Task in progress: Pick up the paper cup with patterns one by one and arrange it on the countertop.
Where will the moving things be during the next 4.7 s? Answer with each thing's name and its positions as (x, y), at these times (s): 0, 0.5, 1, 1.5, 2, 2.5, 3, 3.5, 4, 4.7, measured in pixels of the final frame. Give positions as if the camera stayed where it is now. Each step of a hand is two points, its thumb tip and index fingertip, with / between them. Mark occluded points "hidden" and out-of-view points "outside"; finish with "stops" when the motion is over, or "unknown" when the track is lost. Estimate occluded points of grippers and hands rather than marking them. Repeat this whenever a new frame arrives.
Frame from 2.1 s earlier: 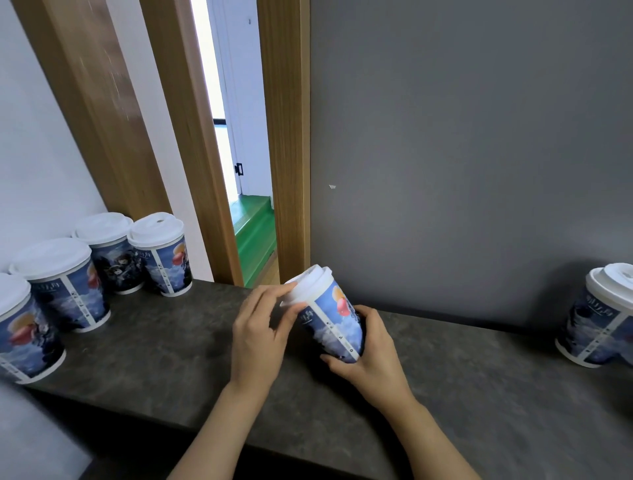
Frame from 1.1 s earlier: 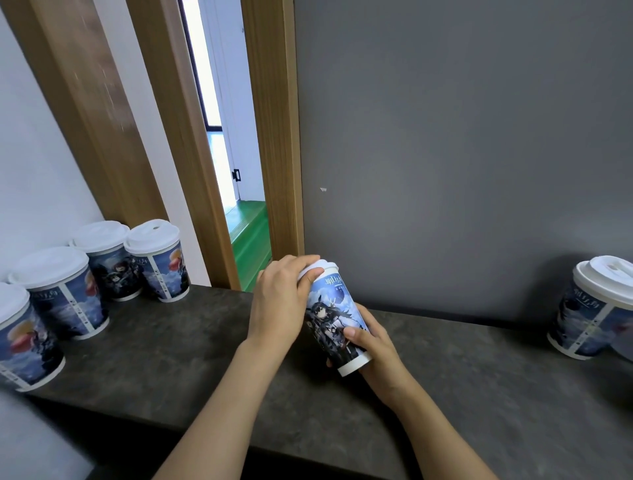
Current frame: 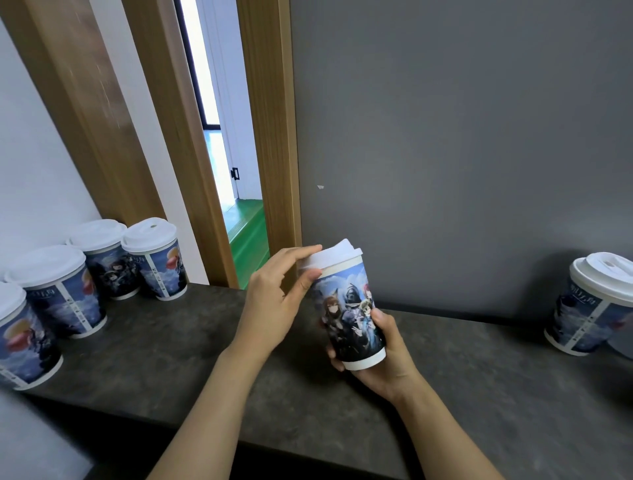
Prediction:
blue patterned paper cup with white lid: (346, 305) (324, 327) (335, 319) (340, 307) (333, 312) (330, 318) (339, 314) (340, 310) (483, 349) (597, 354)
left hand: (319, 268)/(320, 245) (316, 283)/(302, 269) (299, 272)/(303, 265) (306, 267)/(306, 240) (328, 271)/(326, 244) (314, 275)/(305, 265) (305, 276)/(310, 255) (322, 289)/(322, 268) (492, 366)/(502, 330) outside
right hand: (361, 310)/(323, 311) (323, 339)/(315, 316) (348, 321)/(310, 327) (348, 328)/(315, 320) (324, 343)/(327, 307) (328, 337)/(314, 320) (349, 318)/(316, 319) (325, 337)/(340, 305) (456, 380)/(488, 347) (594, 390)/outside

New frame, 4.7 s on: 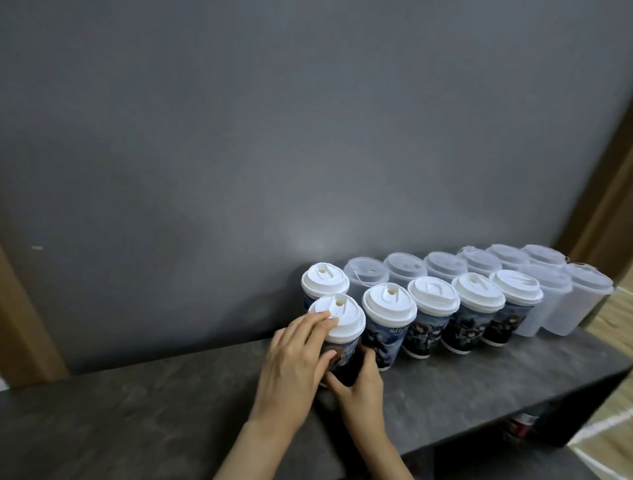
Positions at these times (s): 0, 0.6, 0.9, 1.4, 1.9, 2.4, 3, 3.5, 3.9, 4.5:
blue patterned paper cup with white lid: outside outside outside outside outside outside (1, 395) (40, 378) (105, 345) (194, 343)
blue patterned paper cup with white lid: outside outside outside outside outside outside outside outside outside (5, 373)
left hand: (331, 364)/(336, 325) (312, 358)/(305, 335) (128, 473)/(145, 457) outside outside outside outside outside outside (90, 384)/(20, 341)
right hand: (323, 372)/(345, 352) (330, 405)/(349, 374) (245, 449)/(251, 428) outside outside outside outside outside/(9, 394) (48, 411)/(83, 362) (143, 402)/(177, 362)

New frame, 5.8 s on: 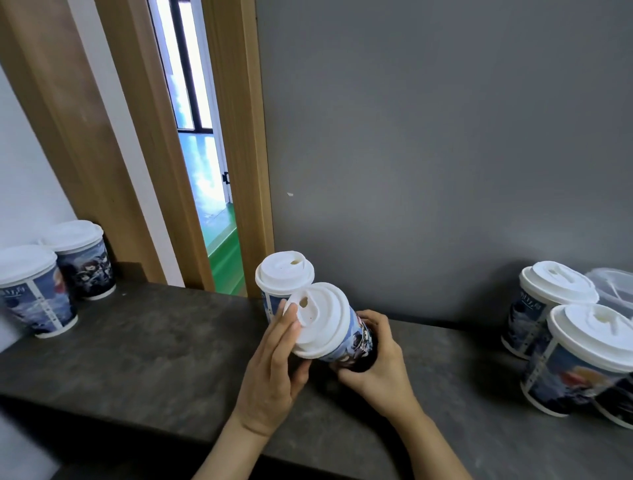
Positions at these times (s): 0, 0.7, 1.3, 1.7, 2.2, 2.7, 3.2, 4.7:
blue patterned paper cup with white lid: (331, 329) (383, 294) (370, 298) (363, 298) (360, 302) (376, 301) (372, 310) (380, 312)
left hand: (309, 349)/(299, 314) (329, 279)/(376, 246) (336, 267)/(351, 245) (325, 265)/(336, 242) (333, 269)/(335, 250) (351, 276)/(370, 242) (349, 259)/(357, 240) (342, 270)/(341, 254)
right hand: (335, 369)/(352, 318) (408, 319)/(381, 310) (405, 319)/(356, 315) (374, 341)/(360, 302) (382, 328)/(349, 313) (404, 320)/(359, 313) (402, 337)/(355, 327) (400, 314)/(350, 316)

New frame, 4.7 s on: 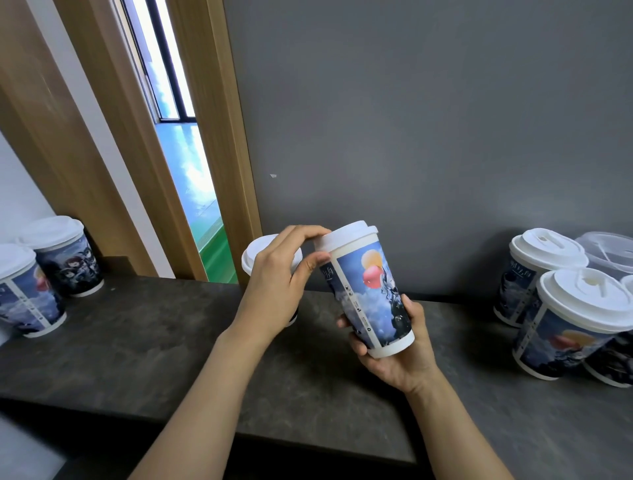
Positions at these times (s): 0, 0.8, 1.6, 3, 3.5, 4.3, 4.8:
blue patterned paper cup with white lid: (367, 289) (352, 290) (347, 292) (366, 294) (343, 306) (350, 293) (367, 297)
left hand: (326, 249)/(325, 233) (319, 252)/(324, 223) (321, 260)/(320, 230) (327, 248)/(331, 233) (339, 258)/(328, 244) (333, 253)/(330, 234) (334, 256)/(342, 229)
right hand: (388, 290)/(339, 295) (377, 312)/(342, 299) (370, 307)/(338, 294) (383, 297)/(332, 302) (345, 331)/(328, 310) (355, 311)/(339, 292) (387, 300)/(337, 304)

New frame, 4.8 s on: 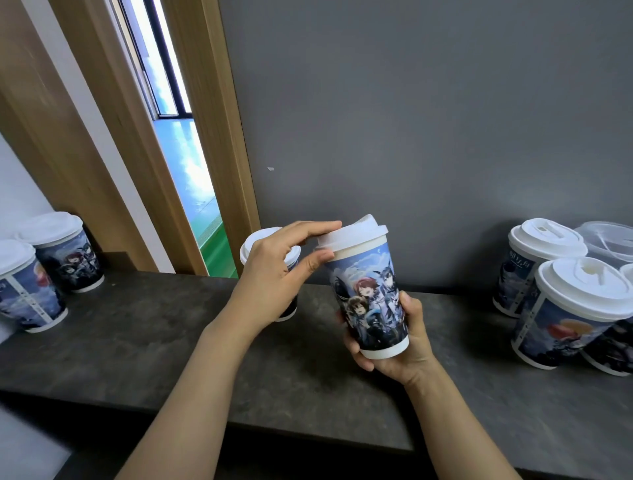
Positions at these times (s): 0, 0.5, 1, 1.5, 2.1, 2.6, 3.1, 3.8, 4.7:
blue patterned paper cup with white lid: (365, 288) (354, 285) (364, 276) (366, 276) (433, 313) (518, 355) (473, 295) (472, 257) (472, 257)
left hand: (332, 247)/(339, 220) (309, 257)/(337, 228) (337, 289)/(329, 264) (350, 285)/(343, 262) (427, 331)/(451, 293) (522, 377)/(545, 337) (475, 308)/(490, 277) (476, 267)/(484, 238) (482, 263)/(480, 221)
right hand: (385, 291)/(336, 296) (363, 303)/(340, 286) (364, 298)/(406, 268) (349, 313)/(388, 274) (400, 343)/(430, 322) (468, 381)/(506, 362) (440, 323)/(462, 312) (452, 284)/(470, 281) (445, 305)/(474, 296)

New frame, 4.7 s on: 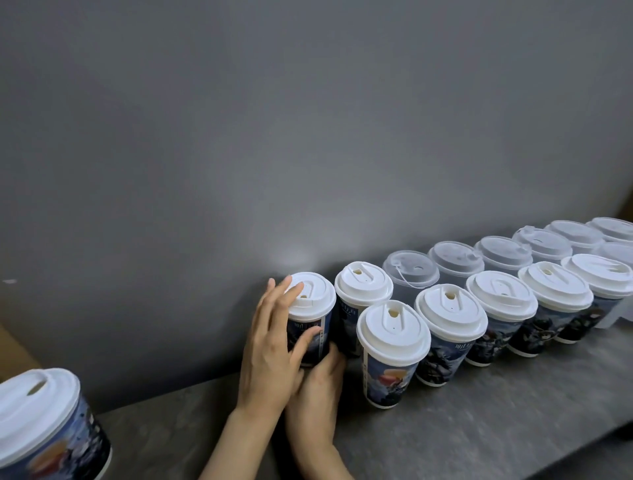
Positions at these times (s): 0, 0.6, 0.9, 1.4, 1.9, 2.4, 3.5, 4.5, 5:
blue patterned paper cup with white lid: (47, 435) (47, 435) (55, 443) (70, 434) (111, 412) (115, 414) (94, 434) (97, 419) (89, 424)
left hand: (312, 326)/(299, 285) (56, 401)/(22, 383) (57, 451)/(29, 413) outside (51, 424)/(37, 344) (40, 399)/(39, 377) (20, 395)/(30, 366) outside/(11, 386) outside/(8, 392)
right hand: (299, 369)/(324, 347) (147, 476)/(161, 432) outside/(99, 420) outside/(100, 432) (93, 467)/(132, 380) (113, 473)/(155, 385) outside/(112, 396) outside/(135, 396) (92, 472)/(132, 402)

